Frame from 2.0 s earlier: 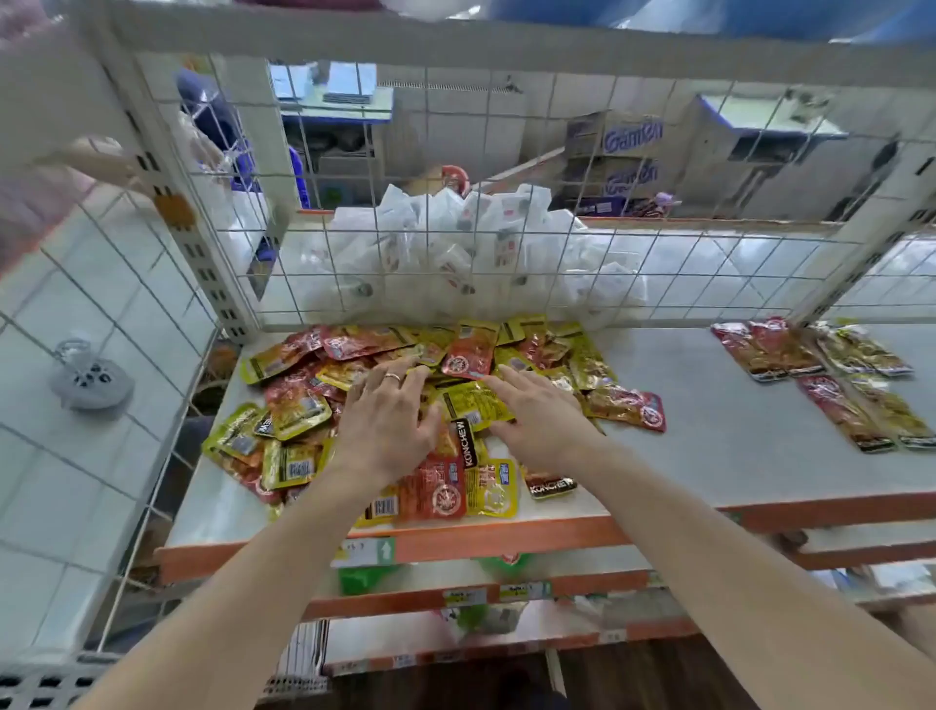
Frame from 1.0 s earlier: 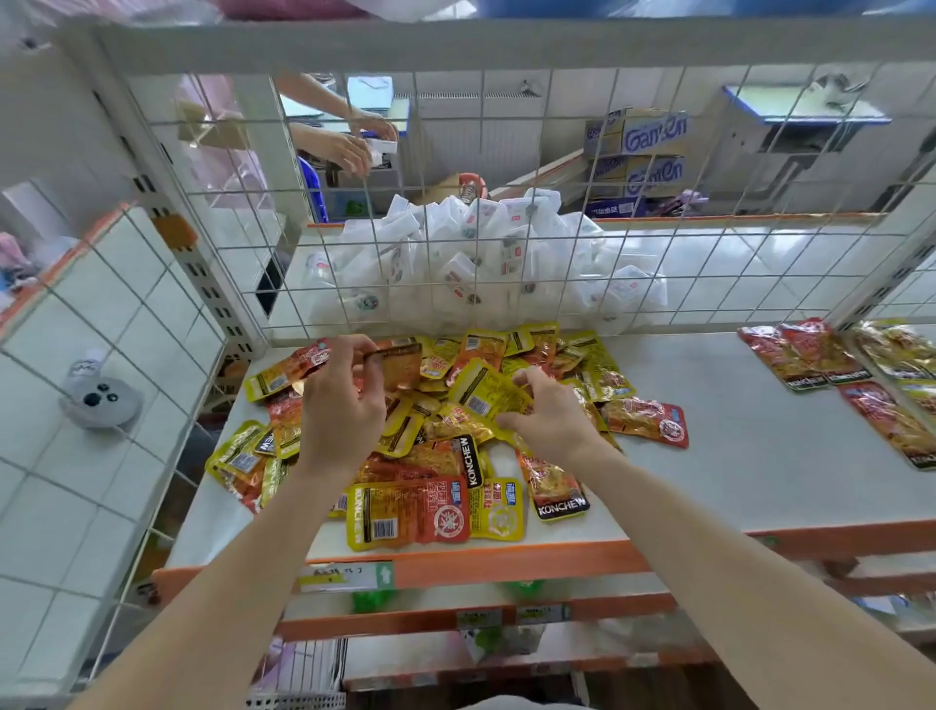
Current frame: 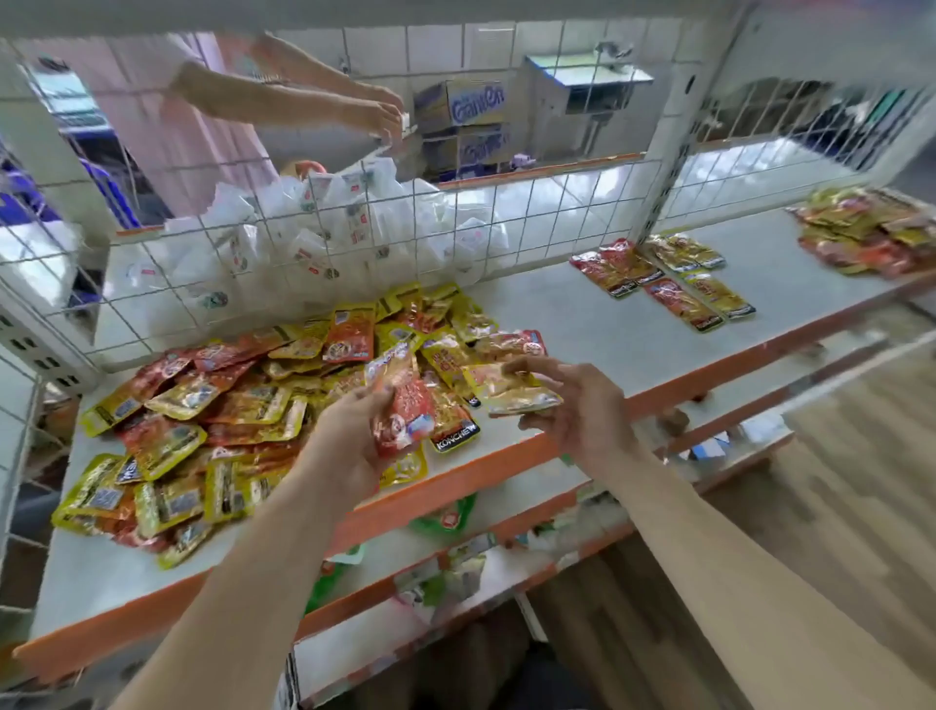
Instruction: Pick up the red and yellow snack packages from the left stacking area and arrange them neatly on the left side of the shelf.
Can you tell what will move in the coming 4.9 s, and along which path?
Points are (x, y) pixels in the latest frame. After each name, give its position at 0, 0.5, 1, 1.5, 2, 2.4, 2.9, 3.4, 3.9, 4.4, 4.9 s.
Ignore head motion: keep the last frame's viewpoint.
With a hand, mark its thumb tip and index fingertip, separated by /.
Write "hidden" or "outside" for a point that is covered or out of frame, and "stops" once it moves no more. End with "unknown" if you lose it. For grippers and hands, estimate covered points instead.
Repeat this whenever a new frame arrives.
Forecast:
red snack packet: (401, 398) (556, 403) (768, 399) (784, 379) (725, 359) (700, 331) (679, 322) (681, 314) (671, 309) stops
yellow snack packet: (510, 388) (647, 397) (846, 401) (856, 379) (791, 343) (775, 313) (778, 282) (765, 282) stops
left hand: (393, 391)/(398, 390) (554, 423)/(527, 351) (733, 381)/(726, 368) (746, 357)/(744, 345) (710, 356)/(690, 339) (686, 326)/(664, 313) (671, 316)/(645, 309) (686, 328)/(663, 308) (681, 321)/(657, 301) (693, 271)/(666, 243) (682, 281)/(649, 263)
right hand: (544, 361)/(507, 368) (643, 389)/(653, 377) (835, 393)/(851, 357) (849, 377)/(838, 364) (785, 342)/(778, 333) (766, 312)/(760, 305) (769, 283)/(764, 278) (758, 286)/(750, 271) (747, 296)/(730, 275) (708, 274)/(689, 251) (692, 275)/(668, 262)

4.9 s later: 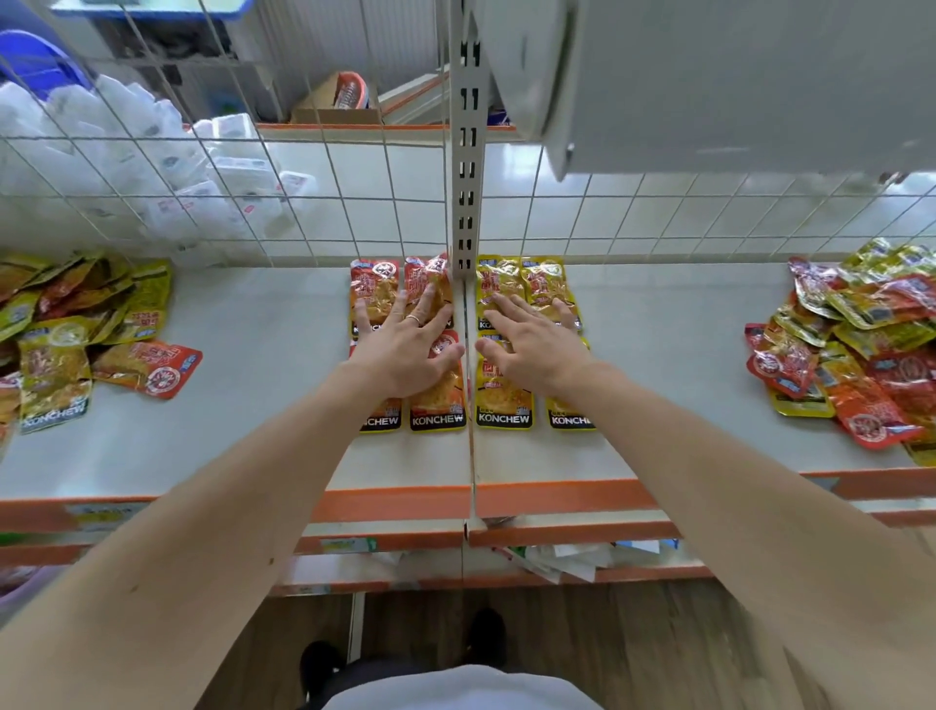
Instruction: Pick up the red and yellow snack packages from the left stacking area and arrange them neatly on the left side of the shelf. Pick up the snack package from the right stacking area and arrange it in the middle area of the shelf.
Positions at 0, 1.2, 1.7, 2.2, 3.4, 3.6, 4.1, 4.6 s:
left hand: (464, 341)/(451, 299) (463, 419)/(461, 373) (448, 427)/(448, 376) (447, 426)/(447, 380) (523, 442)/(518, 387) (645, 440)/(620, 381) outside/(933, 435) outside
right hand: (478, 338)/(484, 305) (491, 410)/(494, 359) (543, 408)/(543, 361) (550, 401)/(550, 363) (581, 419)/(570, 366) (709, 431)/(711, 374) outside outside

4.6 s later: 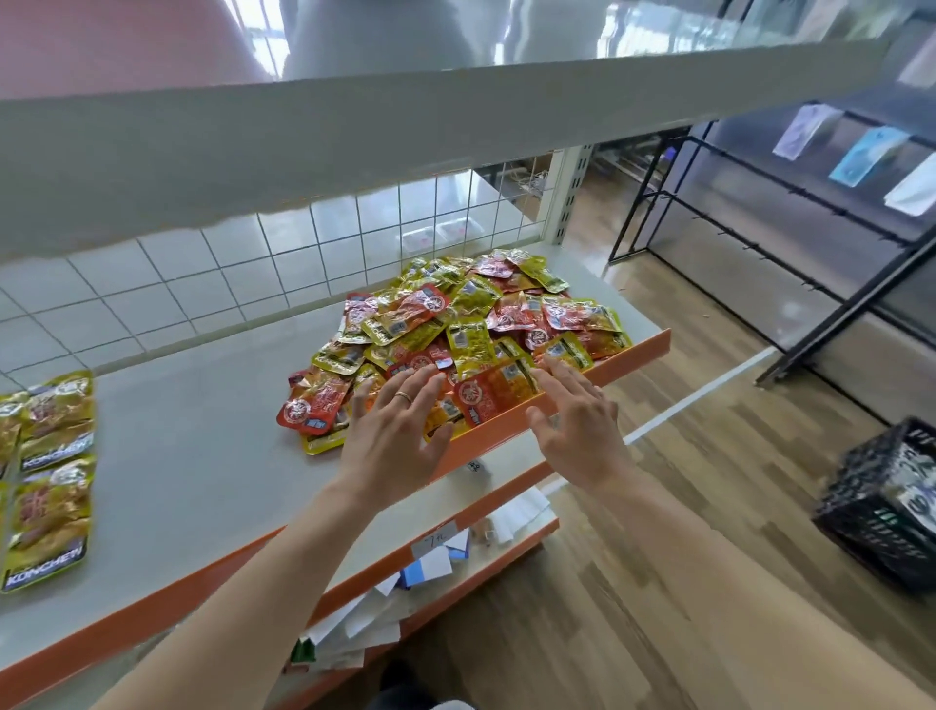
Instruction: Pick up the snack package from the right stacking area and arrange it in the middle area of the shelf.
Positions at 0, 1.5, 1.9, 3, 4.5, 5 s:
red snack packet: (494, 391) (423, 390) (382, 424) outside outside outside
yellow snack packet: (557, 357) (494, 376) (483, 308) (133, 600) (124, 432) (114, 398)
left hand: (454, 420)/(441, 376) (411, 386)/(382, 376) (367, 406)/(371, 390) outside outside outside
right hand: (527, 404)/(530, 361) (519, 355)/(456, 357) (497, 321)/(485, 321) (150, 606)/(107, 628) (138, 468)/(124, 437) (123, 433)/(110, 395)

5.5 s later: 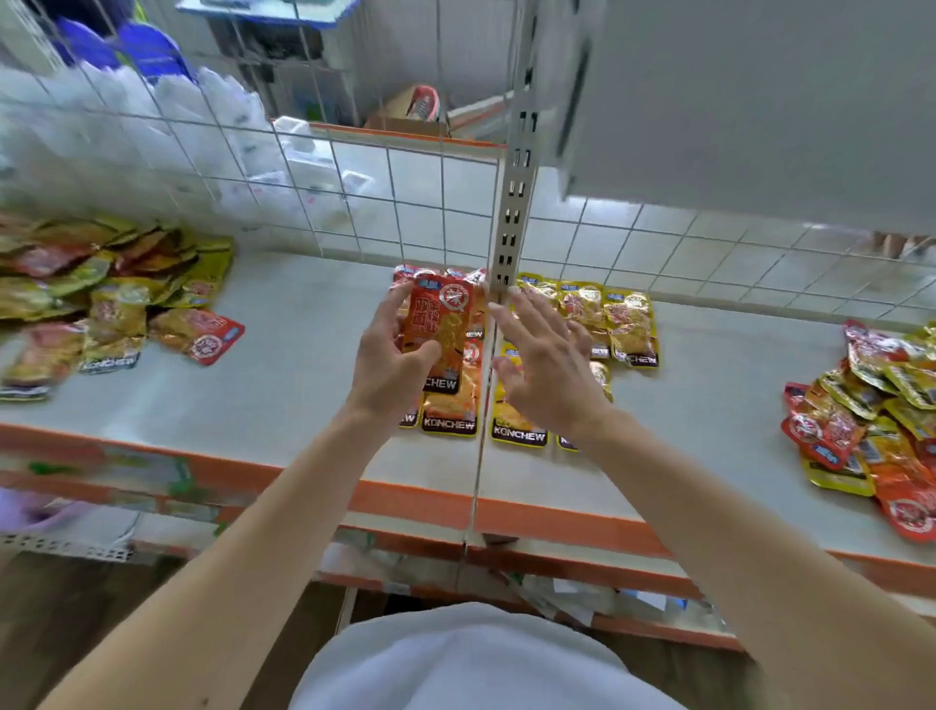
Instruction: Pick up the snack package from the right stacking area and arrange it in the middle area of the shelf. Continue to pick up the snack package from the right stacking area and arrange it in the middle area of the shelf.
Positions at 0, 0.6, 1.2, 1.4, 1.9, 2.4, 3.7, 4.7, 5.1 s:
red snack packet: (436, 332) (352, 315) (363, 287) stops
left hand: (433, 348)/(416, 282) (349, 320)/(347, 297) (366, 300)/(378, 279) (394, 323)/(416, 308) (388, 320)/(419, 303) (387, 409)/(407, 381) (605, 452)/(602, 399) outside outside
right hand: (498, 356)/(490, 302) (425, 360)/(400, 314) (408, 317)/(420, 280) (426, 318)/(446, 293) (420, 326)/(446, 300) (435, 401)/(447, 356) (670, 457)/(687, 401) outside outside

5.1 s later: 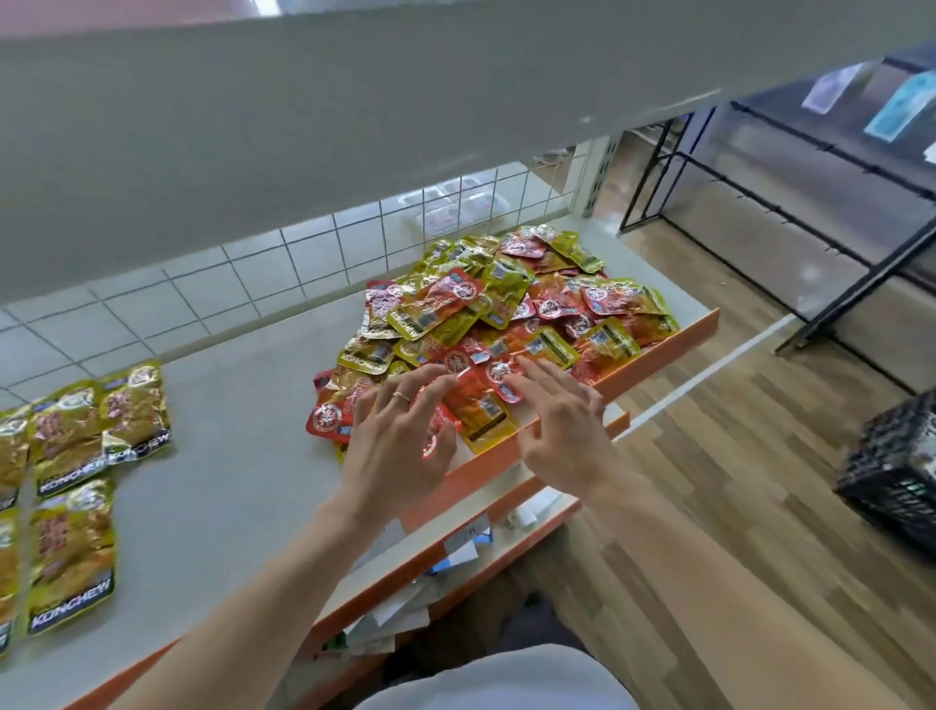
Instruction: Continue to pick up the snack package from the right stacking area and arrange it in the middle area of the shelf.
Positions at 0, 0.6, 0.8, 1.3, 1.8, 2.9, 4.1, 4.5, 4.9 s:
yellow snack packet: (502, 291) (502, 291) (503, 277) (495, 249) (383, 397) (79, 668) (156, 505) (153, 515) (153, 515)
red snack packet: (524, 366) (524, 366) (536, 348) (568, 293) (451, 354) (250, 552) (229, 476) (201, 484) outside
left hand: (452, 424)/(451, 381) (511, 289)/(496, 250) (517, 288)/(492, 263) (518, 258)/(519, 231) (391, 434)/(397, 394) outside/(35, 654) (167, 547)/(159, 498) (98, 571)/(65, 523) outside
right hand: (524, 419)/(500, 367) (540, 387)/(502, 342) (548, 374)/(514, 354) (608, 289)/(596, 280) (483, 351)/(471, 342) (254, 589)/(214, 580) (246, 484)/(225, 467) (224, 493)/(202, 468) outside

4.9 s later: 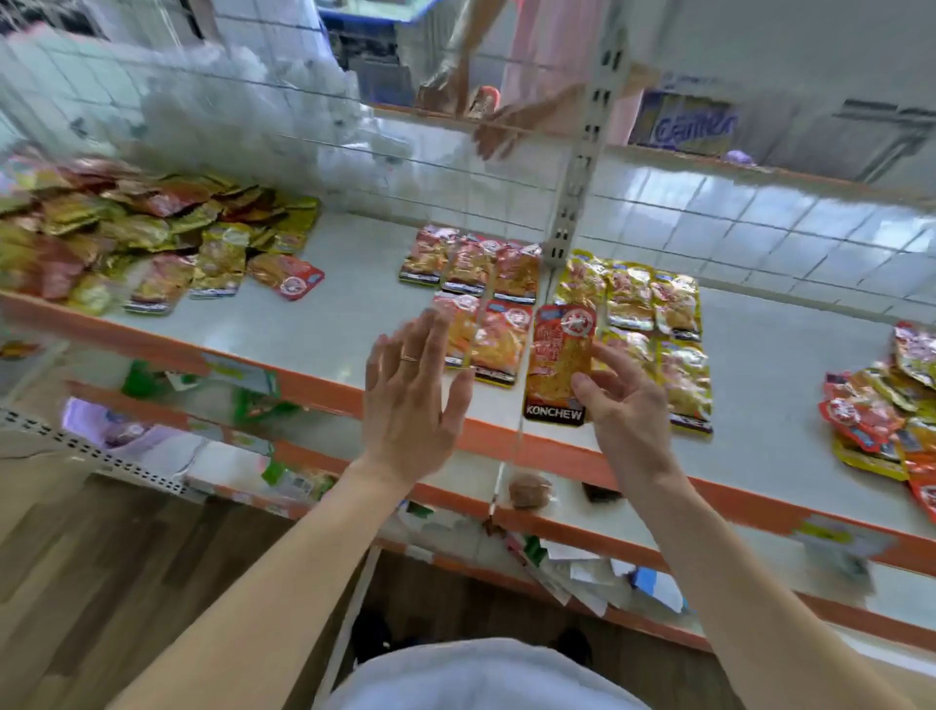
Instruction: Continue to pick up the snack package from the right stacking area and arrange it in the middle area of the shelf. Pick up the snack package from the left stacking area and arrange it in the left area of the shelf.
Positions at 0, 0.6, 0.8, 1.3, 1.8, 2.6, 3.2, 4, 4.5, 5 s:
red snack packet: (560, 365) (393, 325) (389, 332) (405, 313) stops
left hand: (466, 367)/(447, 315) (335, 332)/(342, 287) (374, 355)/(396, 320) (406, 355)/(415, 321) (407, 360)/(434, 335) (397, 349)/(426, 334) (300, 311)/(301, 271) (147, 283)/(154, 254) (55, 263)/(32, 214) (26, 244)/(30, 200)
right hand: (576, 376)/(586, 342) (386, 318)/(403, 298) (411, 338)/(425, 320) (434, 360)/(444, 333) (451, 360)/(471, 343) (459, 370)/(470, 349) (338, 308)/(347, 278) (193, 290)/(211, 262) (118, 274)/(128, 251) (105, 223)/(109, 200)

